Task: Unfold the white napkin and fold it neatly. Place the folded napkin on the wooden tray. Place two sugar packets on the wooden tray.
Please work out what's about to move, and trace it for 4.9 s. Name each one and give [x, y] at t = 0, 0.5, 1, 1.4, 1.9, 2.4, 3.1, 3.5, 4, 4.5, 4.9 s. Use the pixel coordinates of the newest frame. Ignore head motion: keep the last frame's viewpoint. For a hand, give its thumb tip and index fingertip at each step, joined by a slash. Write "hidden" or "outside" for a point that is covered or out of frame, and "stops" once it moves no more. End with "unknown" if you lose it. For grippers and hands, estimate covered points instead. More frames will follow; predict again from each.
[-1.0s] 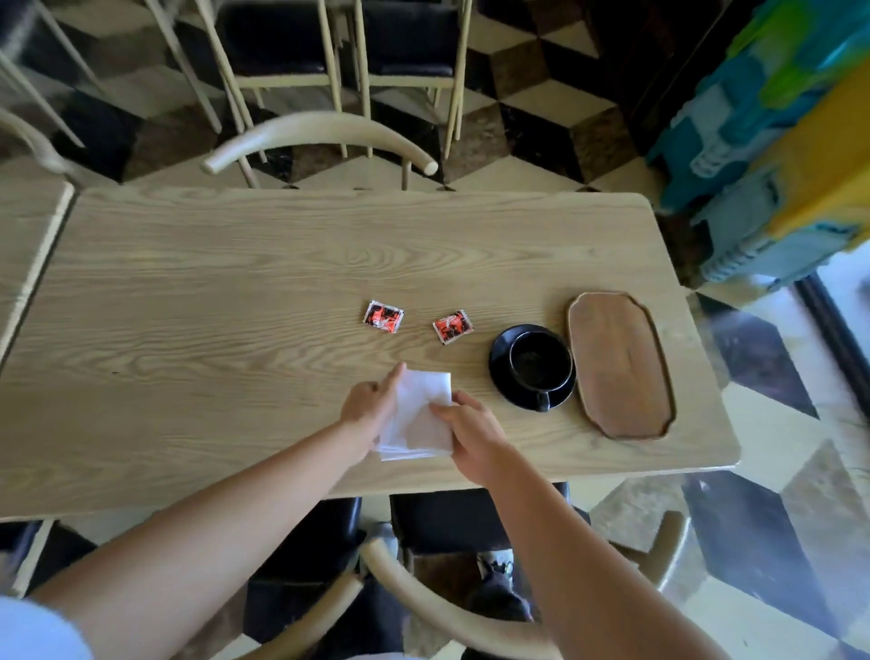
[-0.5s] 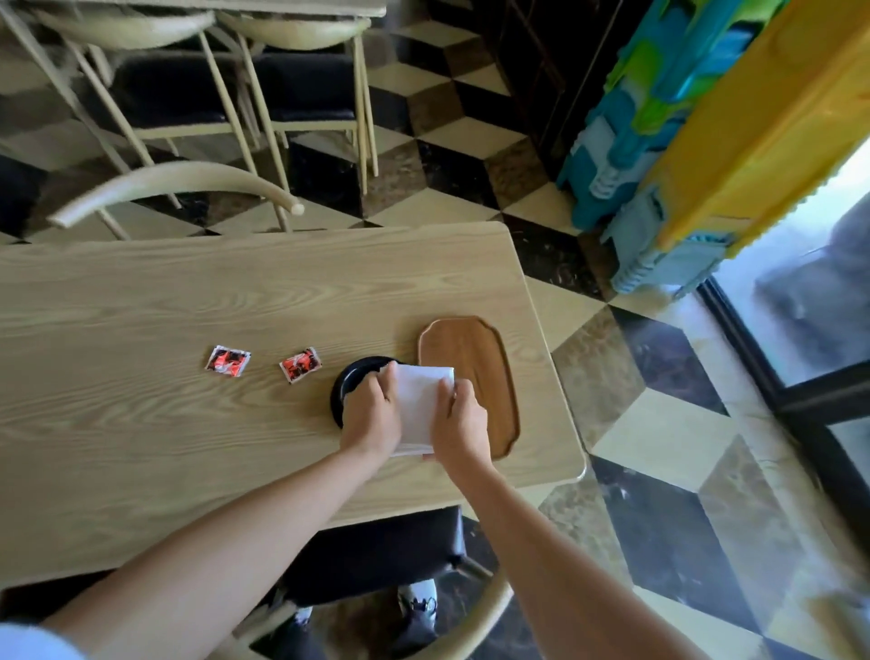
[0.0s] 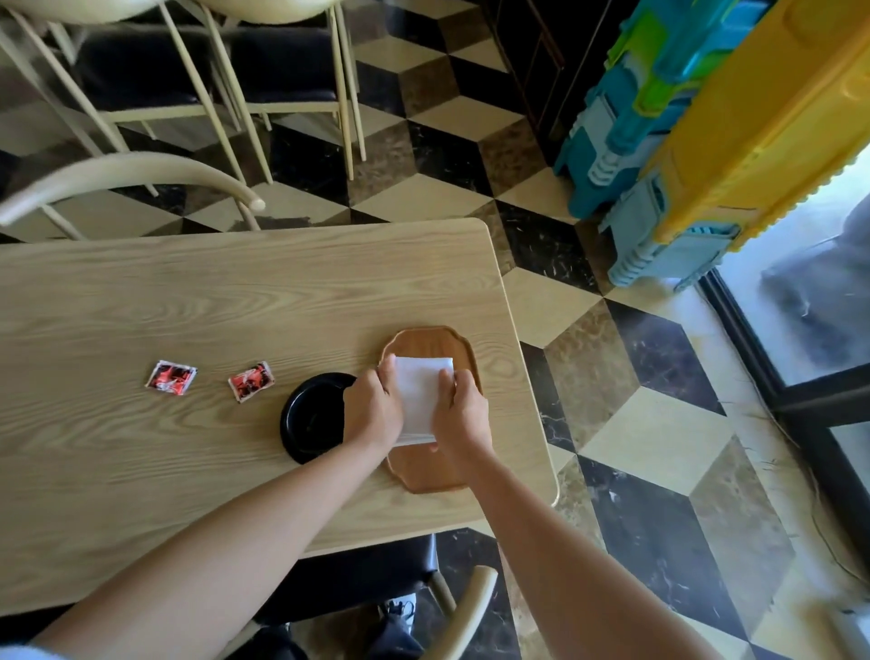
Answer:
folded white napkin: [419, 399] [430, 366] [432, 361] stops
red and black sugar packet: [171, 377] [171, 377] [171, 377] [171, 377] [174, 377] [176, 377] [186, 393] [179, 405] [257, 443] [352, 450] [402, 447]
red and black sugar packet: [250, 381] [250, 381] [250, 381] [250, 381] [250, 381] [251, 381] [244, 394] [241, 388] [344, 442] [429, 447] [470, 449]
left hand: [386, 352]/[385, 385] [415, 358]/[413, 359] [416, 354]/[404, 360] [388, 357]/[380, 347] [181, 370]/[186, 367] [152, 379]/[152, 368] [170, 397]/[166, 387] [176, 411]/[162, 408] [258, 452]/[256, 439] [358, 466]/[356, 447] [412, 452]/[407, 435]
right hand: [444, 367]/[442, 394] [446, 363]/[453, 352] [443, 361]/[454, 351] [450, 350]/[455, 333] [292, 358]/[296, 352] [254, 375]/[254, 367] [243, 391]/[237, 380] [225, 401]/[225, 391] [332, 454]/[328, 430] [420, 469]/[427, 431] [467, 464]/[479, 434]

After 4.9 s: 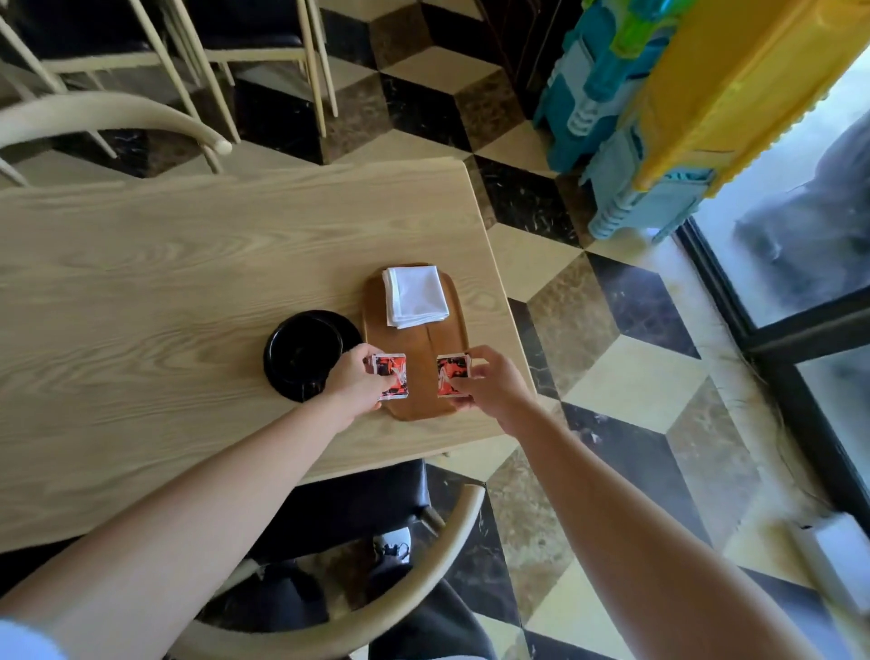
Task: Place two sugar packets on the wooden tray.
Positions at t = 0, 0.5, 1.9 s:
red and black sugar packet: [387, 376] [399, 363] [416, 363]
red and black sugar packet: [454, 374] [444, 363] [433, 365]
left hand: [397, 376]/[391, 360] [404, 363]/[393, 350] [416, 376]/[416, 350]
right hand: [451, 385]/[462, 359] [445, 367]/[452, 351] [431, 371]/[431, 358]

